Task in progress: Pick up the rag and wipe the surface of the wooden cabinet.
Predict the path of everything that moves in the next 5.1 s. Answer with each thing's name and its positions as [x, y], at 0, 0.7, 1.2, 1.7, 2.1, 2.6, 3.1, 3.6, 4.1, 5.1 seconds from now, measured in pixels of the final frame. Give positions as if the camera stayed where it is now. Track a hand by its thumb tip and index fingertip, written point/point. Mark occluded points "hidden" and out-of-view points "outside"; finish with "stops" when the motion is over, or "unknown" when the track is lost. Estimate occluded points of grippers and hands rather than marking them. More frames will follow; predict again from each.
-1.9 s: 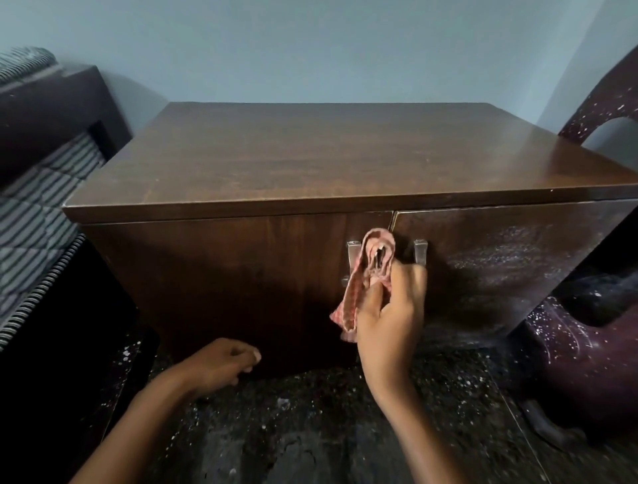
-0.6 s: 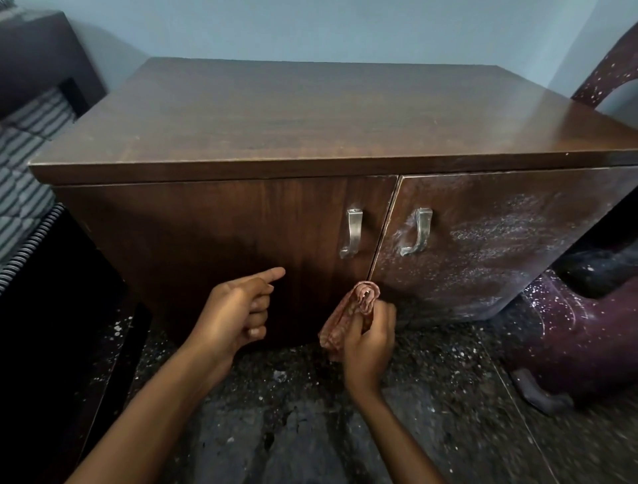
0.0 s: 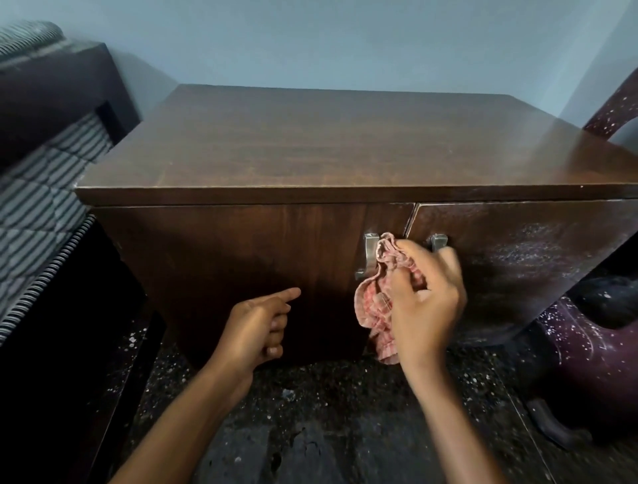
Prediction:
red checkered rag: [381, 294] [362, 293] [338, 310] [319, 290] [328, 325] [348, 309] [337, 365] [375, 371] [486, 237] [500, 231]
left hand: [286, 305]/[303, 286] [289, 305]/[303, 285] [287, 308]/[301, 288] [288, 310]/[305, 288] [281, 311]/[293, 289] [288, 309]/[300, 294] [275, 321]/[286, 300] [302, 327]/[312, 322] [333, 330]/[337, 310] [345, 339]/[338, 305]
right hand: [406, 266]/[399, 242] [386, 273]/[371, 249] [373, 301]/[361, 274] [331, 284]/[359, 257] [345, 321]/[367, 287] [371, 303]/[373, 293] [360, 364]/[363, 350] [390, 354]/[395, 347] [479, 252]/[497, 225] [489, 245]/[482, 217]

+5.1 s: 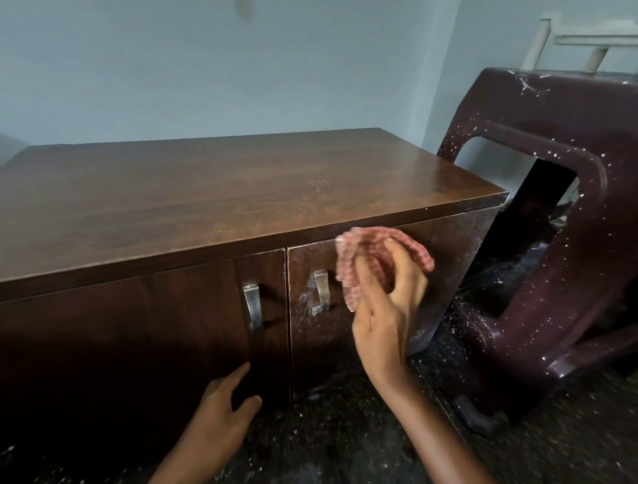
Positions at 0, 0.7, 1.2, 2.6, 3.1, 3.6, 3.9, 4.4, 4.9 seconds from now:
red checkered rag: [373, 257] [381, 252] [412, 246] [468, 233] [426, 292] [421, 309] [438, 276] [421, 302] [422, 316]
left hand: [257, 396]/[249, 358] [285, 387]/[270, 342] [321, 383]/[301, 318] [332, 377]/[307, 309] [335, 389]/[300, 314] [341, 384]/[294, 312] stops
right hand: [367, 272]/[356, 247] [374, 270]/[368, 244] [402, 269]/[414, 234] [469, 250]/[495, 215] [436, 297]/[453, 277] [432, 303]/[442, 289] [444, 284]/[472, 259] [431, 306]/[453, 288] [434, 316]/[451, 301]

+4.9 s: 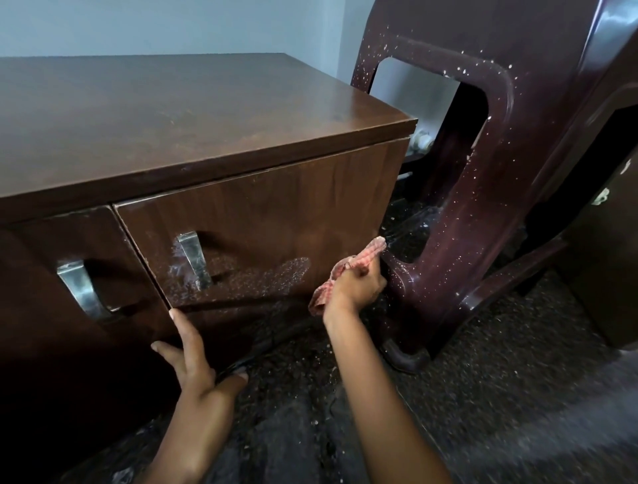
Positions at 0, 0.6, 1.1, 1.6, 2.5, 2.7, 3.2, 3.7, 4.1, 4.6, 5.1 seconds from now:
red checkered rag: [345, 269] [312, 331] [318, 326] [297, 334] [269, 352] [242, 351] [224, 369] [212, 353] [226, 377] [255, 340] [279, 313]
left hand: [243, 359]/[175, 291] [247, 368]/[178, 293] [243, 366]/[170, 299] [236, 364]/[172, 319] [178, 384]/[173, 319] [166, 382]/[172, 322] [142, 391]/[149, 333] [132, 397]/[142, 338] [120, 397]/[140, 337] [124, 397]/[137, 340] [134, 393]/[142, 338]
right hand: [356, 268]/[373, 250] [327, 317]/[327, 304] [334, 307]/[328, 299] [312, 315]/[316, 305] [281, 337]/[287, 324] [260, 342]/[272, 327] [238, 361]/[247, 341] [222, 341]/[242, 317] [246, 368]/[243, 348] [269, 337]/[272, 320] [279, 322]/[289, 289]

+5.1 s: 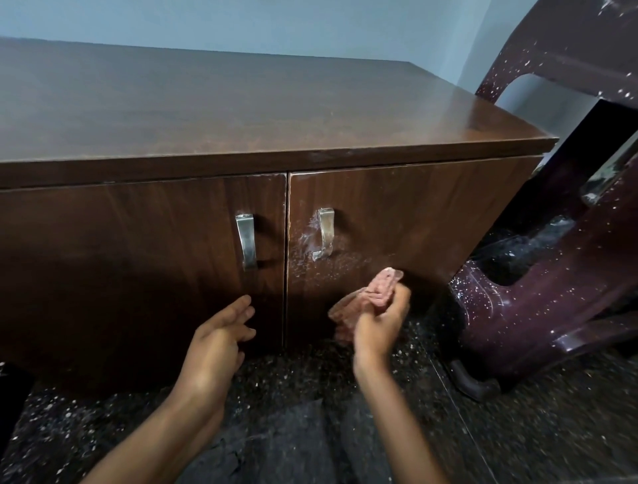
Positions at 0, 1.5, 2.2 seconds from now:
red checkered rag: [363, 301] [338, 266] [325, 280]
right hand: [362, 309]/[376, 282] [348, 273]/[341, 239] [336, 282]/[335, 265]

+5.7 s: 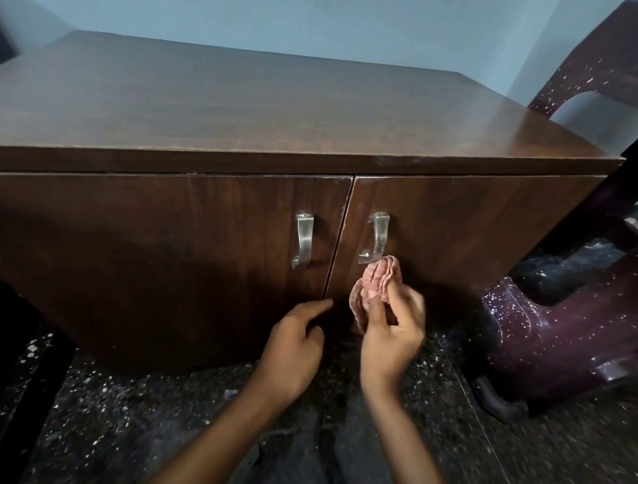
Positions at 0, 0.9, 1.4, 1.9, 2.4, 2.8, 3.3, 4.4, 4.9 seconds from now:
red checkered rag: [372, 285] [371, 241] [353, 277] [326, 271] [319, 275] [345, 288] [126, 211] [463, 277] [516, 171]
left hand: [316, 323]/[331, 291] [308, 305]/[320, 282] [294, 320]/[321, 288] [284, 302]/[311, 286] [250, 314]/[276, 292] [215, 300]/[236, 292] outside [273, 305]/[310, 306] [274, 222]/[323, 197]
right hand: [375, 290]/[383, 274] [385, 245]/[381, 220] [364, 277]/[355, 264] [341, 260]/[348, 245] [341, 252]/[353, 237] [361, 268]/[374, 252] [92, 222]/[84, 187] [463, 272]/[481, 257] [434, 103]/[434, 99]

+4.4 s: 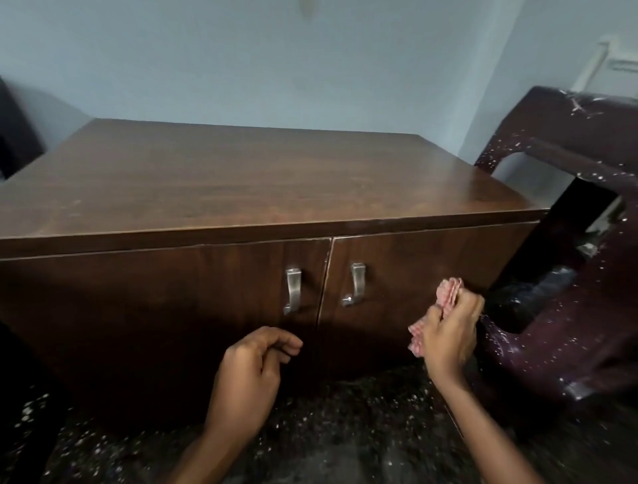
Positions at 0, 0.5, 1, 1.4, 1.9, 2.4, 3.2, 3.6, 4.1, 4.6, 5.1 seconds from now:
red checkered rag: [437, 311] [458, 228] [87, 213] [44, 166] [211, 153] [206, 122] outside outside outside outside outside
left hand: [269, 350]/[302, 349] [269, 283]/[308, 262] outside outside [168, 102]/[186, 103] [202, 32]/[209, 53] outside outside outside outside outside
right hand: [437, 307]/[450, 293] [391, 178]/[391, 173] outside [13, 83]/outside [227, 69]/[216, 97] [239, 94]/[257, 89] outside outside outside outside outside

